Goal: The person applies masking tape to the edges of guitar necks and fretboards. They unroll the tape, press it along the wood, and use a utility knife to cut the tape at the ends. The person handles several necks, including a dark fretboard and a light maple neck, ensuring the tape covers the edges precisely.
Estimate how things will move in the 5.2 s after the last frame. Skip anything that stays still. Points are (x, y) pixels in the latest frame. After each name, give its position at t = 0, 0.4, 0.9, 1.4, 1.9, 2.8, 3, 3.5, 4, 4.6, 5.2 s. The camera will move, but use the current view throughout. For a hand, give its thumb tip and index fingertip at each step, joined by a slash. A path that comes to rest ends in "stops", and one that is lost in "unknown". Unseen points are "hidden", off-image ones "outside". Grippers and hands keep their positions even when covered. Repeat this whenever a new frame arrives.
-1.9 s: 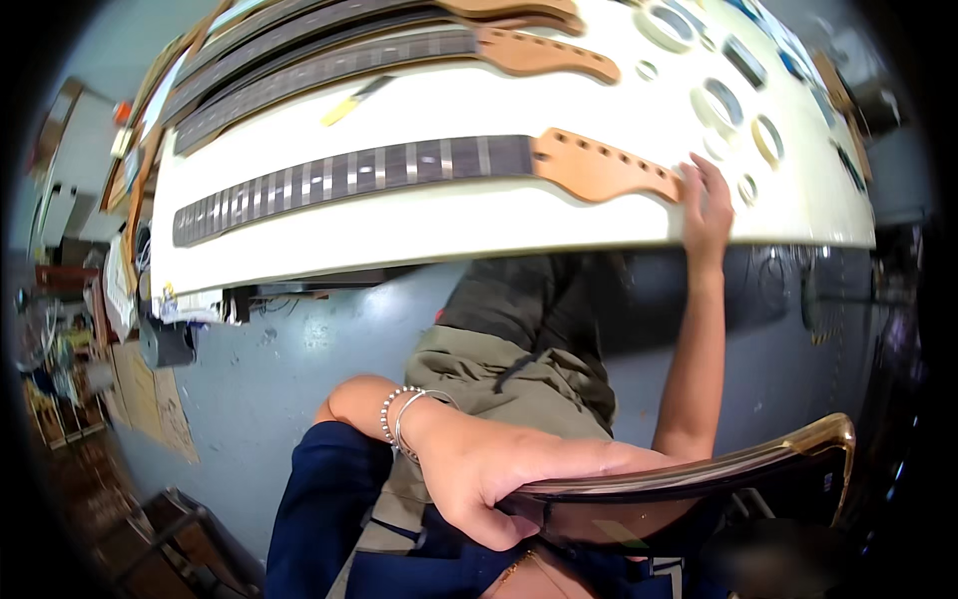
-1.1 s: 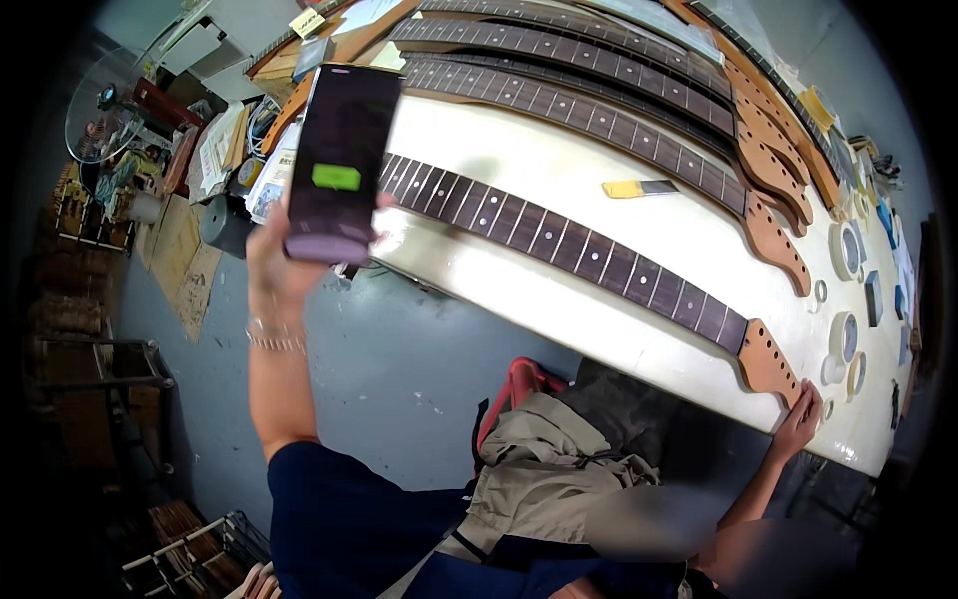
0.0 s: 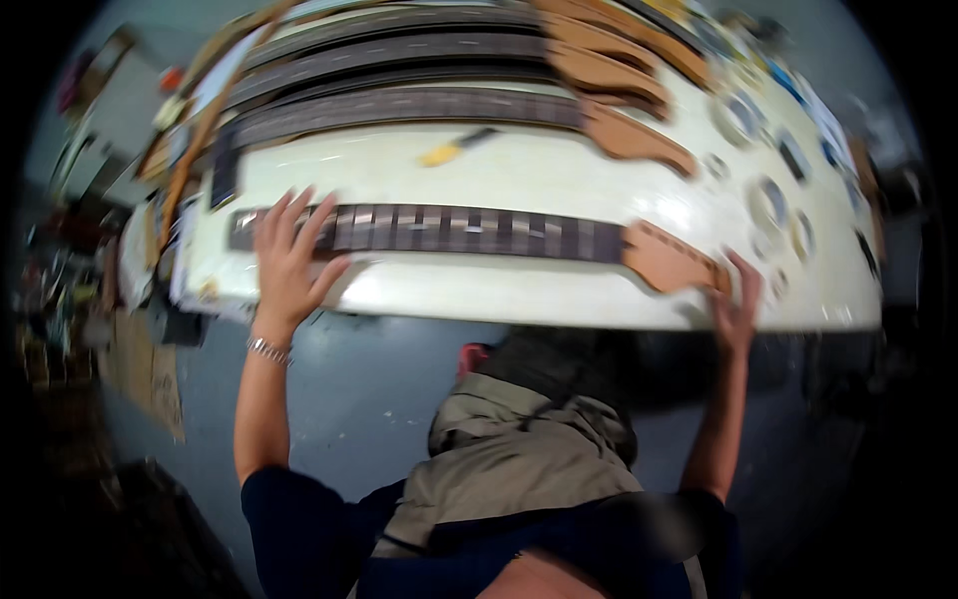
wide white masking tape roll: (768, 205) (768, 205) (770, 179) (711, 274) (706, 277) (751, 278) (769, 279) (748, 257) (750, 257) (740, 259) (719, 256)
left hand: (346, 255)/(332, 201) (334, 251)/(333, 211) (356, 254)/(347, 207) (627, 295)/(643, 246) (596, 274)/(597, 243) (362, 262)/(364, 271) (234, 253)/(232, 252) (236, 231)/(213, 219) (236, 230)/(212, 218) (249, 245)/(234, 210) (246, 247)/(235, 212)
right hand: (711, 287)/(731, 257) (706, 256)/(716, 237) (802, 188)/(782, 164) (738, 297)/(722, 224) (716, 299)/(710, 231) (788, 309)/(776, 261) (798, 291)/(788, 243) (718, 253)/(743, 214) (720, 255)/(742, 217) (709, 254)/(737, 216) (682, 246)/(726, 203)

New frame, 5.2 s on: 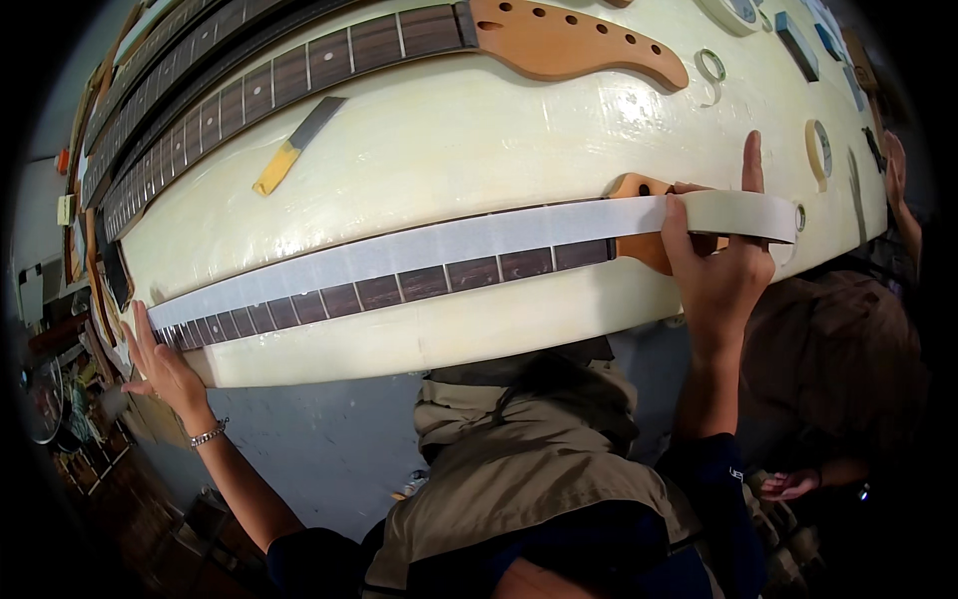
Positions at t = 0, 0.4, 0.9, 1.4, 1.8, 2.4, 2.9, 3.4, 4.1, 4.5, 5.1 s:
wide white masking tape roll: (733, 216) (730, 212) (717, 207) (722, 214) (735, 219) (728, 216) (734, 265) (694, 250) (725, 215) (719, 216) (710, 220)
utility blade with yellow taped handle: (296, 145) (296, 145) (296, 145) (295, 149) (551, 238) (565, 242) (385, 152) (348, 158) stops
left hand: (159, 346)/(139, 303) (210, 353)/(171, 291) (609, 286)/(570, 201) (281, 153)/(270, 146) (564, 254)/(515, 167) (590, 250)/(553, 181) (406, 165)/(352, 90) (468, 346)/(441, 355) (155, 320)/(156, 321) (160, 317)/(160, 319) (189, 350)/(147, 328)
right hand: (678, 201)/(747, 140) (664, 205)/(703, 166) (658, 202)/(695, 146) (618, 207)/(695, 141) (658, 247)/(691, 150) (650, 225)/(670, 161) (674, 270)/(731, 231) (755, 300)/(732, 212) (675, 202)/(731, 137) (667, 203)/(737, 135) (652, 199)/(736, 136)

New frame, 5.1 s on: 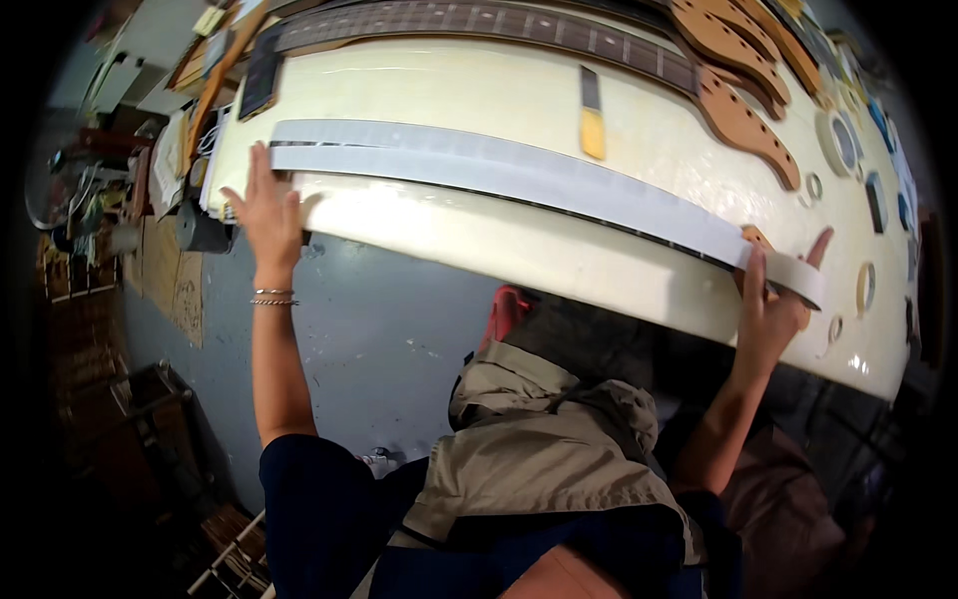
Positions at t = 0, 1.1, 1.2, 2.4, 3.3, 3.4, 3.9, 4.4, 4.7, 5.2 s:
wide white masking tape roll: (792, 279) (779, 278) (777, 277) (807, 293) (806, 291) (798, 294) (807, 333) (789, 353) (743, 318) (740, 339)
utility blade with yellow taped handle: (591, 112) (591, 112) (591, 112) (647, 101) (691, 269) (690, 269) (622, 115) stops
left hand: (297, 186)/(262, 143) (606, 267)/(582, 170) (637, 281)/(624, 185) (656, 121)/(648, 92) (714, 265)/(702, 220) (714, 264)/(703, 220) (649, 124)/(641, 66) (725, 318)/(722, 264) (698, 290)/(692, 251) (717, 285)/(698, 299)
right hand: (762, 251)/(822, 230) (741, 252)/(786, 215) (738, 253)/(783, 215) (789, 325)/(790, 243) (788, 309)/(779, 242) (759, 300)/(764, 258) (782, 327)/(803, 313) (774, 376)/(775, 329) (758, 373)/(760, 325) (750, 413)/(754, 379)

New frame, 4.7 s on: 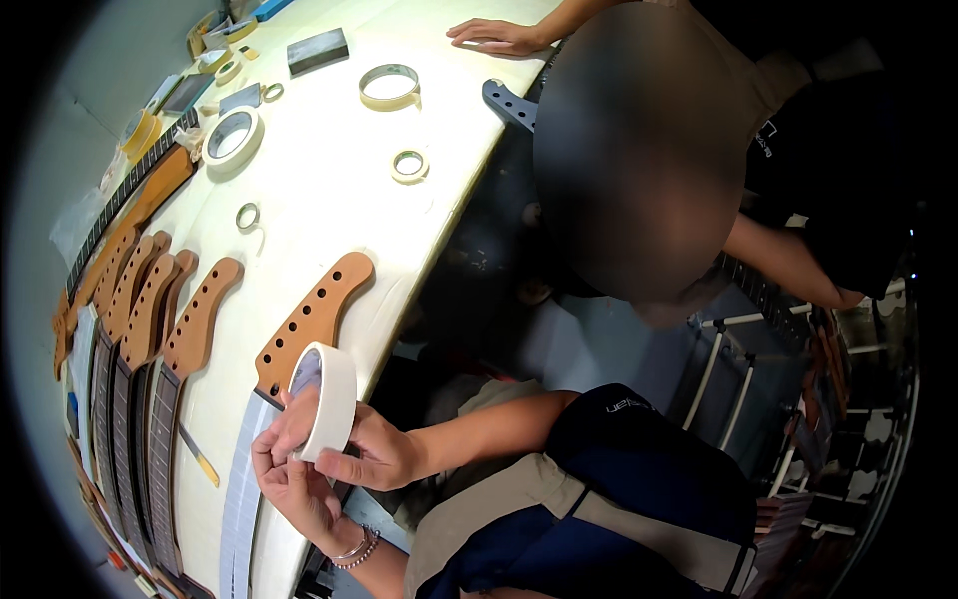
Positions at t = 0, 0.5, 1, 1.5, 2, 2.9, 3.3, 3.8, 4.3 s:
wide white masking tape roll: (320, 401) (327, 424) (351, 413) (264, 408) (273, 404) (289, 394) (300, 388) (302, 395) (288, 410)
left hand: (296, 447)/(278, 429) (288, 433)/(303, 448) (319, 438)/(315, 432) (269, 460)/(258, 435) (262, 448)/(274, 454) (277, 439)/(283, 441) (285, 429)/(290, 440) (283, 440)/(292, 444) (271, 455)/(280, 455)
right hand: (320, 463)/(290, 442) (348, 489)/(320, 476) (392, 463)/(362, 459) (435, 292)/(426, 270) (558, 155)/(546, 147) (562, 190)/(547, 175) (562, 191)/(550, 175) (566, 191)/(545, 180) (486, 183)/(498, 138)

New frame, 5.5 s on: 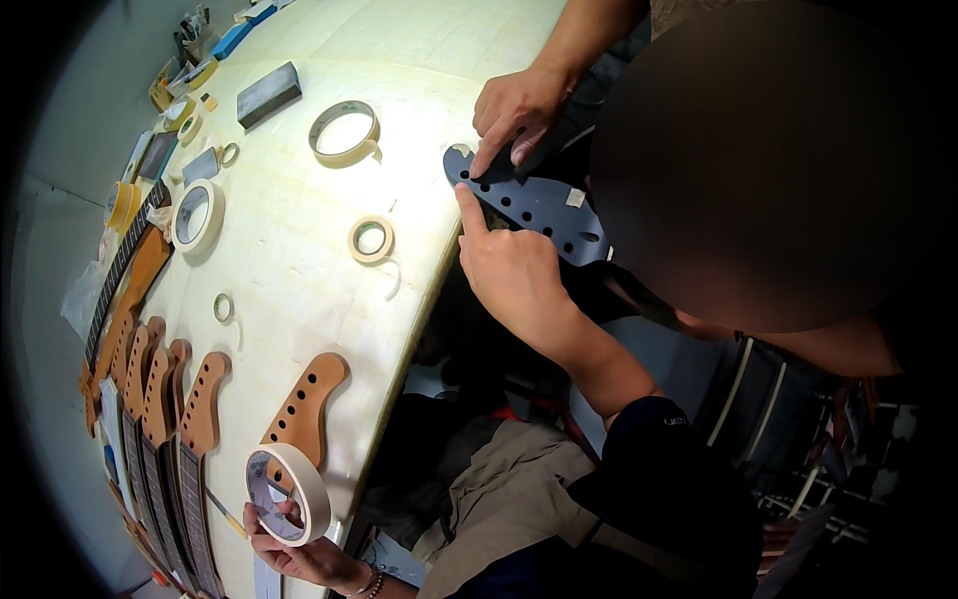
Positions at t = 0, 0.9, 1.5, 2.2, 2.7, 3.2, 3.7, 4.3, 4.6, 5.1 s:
wide white masking tape roll: (287, 494) (285, 496) (272, 500) (246, 506) (238, 513) (226, 509) (229, 509) (228, 508) (230, 502) (242, 499)
left hand: (279, 536)/(284, 532) (273, 543)/(284, 533) (265, 542)/(261, 529) (251, 555)/(224, 530) (255, 552)/(244, 544) (241, 547)/(224, 534) (245, 545)/(221, 533) (243, 547)/(216, 534) (245, 544)/(238, 537) (258, 534)/(261, 534)
right hand: (468, 243)/(468, 191) (466, 241)/(461, 181) (483, 246)/(474, 184) (483, 252)/(479, 186) (477, 250)/(479, 185) (478, 245)/(481, 182) (476, 252)/(483, 187) (476, 255)/(482, 187) (478, 254)/(480, 184) (242, 281)/(234, 273)

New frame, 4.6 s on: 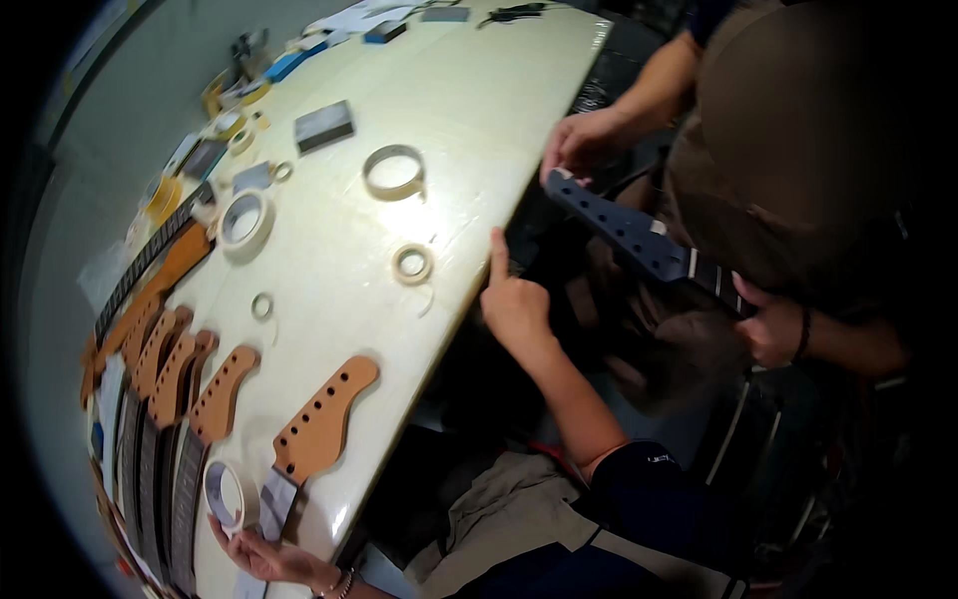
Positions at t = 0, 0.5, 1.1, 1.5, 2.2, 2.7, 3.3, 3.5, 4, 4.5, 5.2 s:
wide white masking tape roll: (230, 496) (244, 494) (254, 491) (252, 490) (242, 503) (289, 499) (290, 487) (291, 487) (294, 495) (299, 519) (311, 537)
small gray sandpaper piece: (251, 177) (251, 177) (240, 170) (408, 102) (395, 110) stops
left hand: (240, 539)/(233, 532) (256, 531)/(258, 532) (269, 524)/(268, 528) (265, 525)/(267, 527) (250, 543)/(257, 539) (277, 544)/(277, 532) (268, 517)/(266, 518) (267, 516)/(262, 515) (270, 519)/(271, 522) (277, 533)/(279, 534) (316, 569)/(312, 570)
right hand: (489, 292)/(495, 232) (286, 285)/(279, 277) (258, 161)/(265, 152) (419, 79)/(434, 74) (322, 527)/(321, 513) (311, 550)/(283, 530) (297, 539)/(278, 528) (299, 540)/(280, 529) (303, 542)/(283, 534) (316, 564)/(296, 559) (361, 561)/(312, 528)

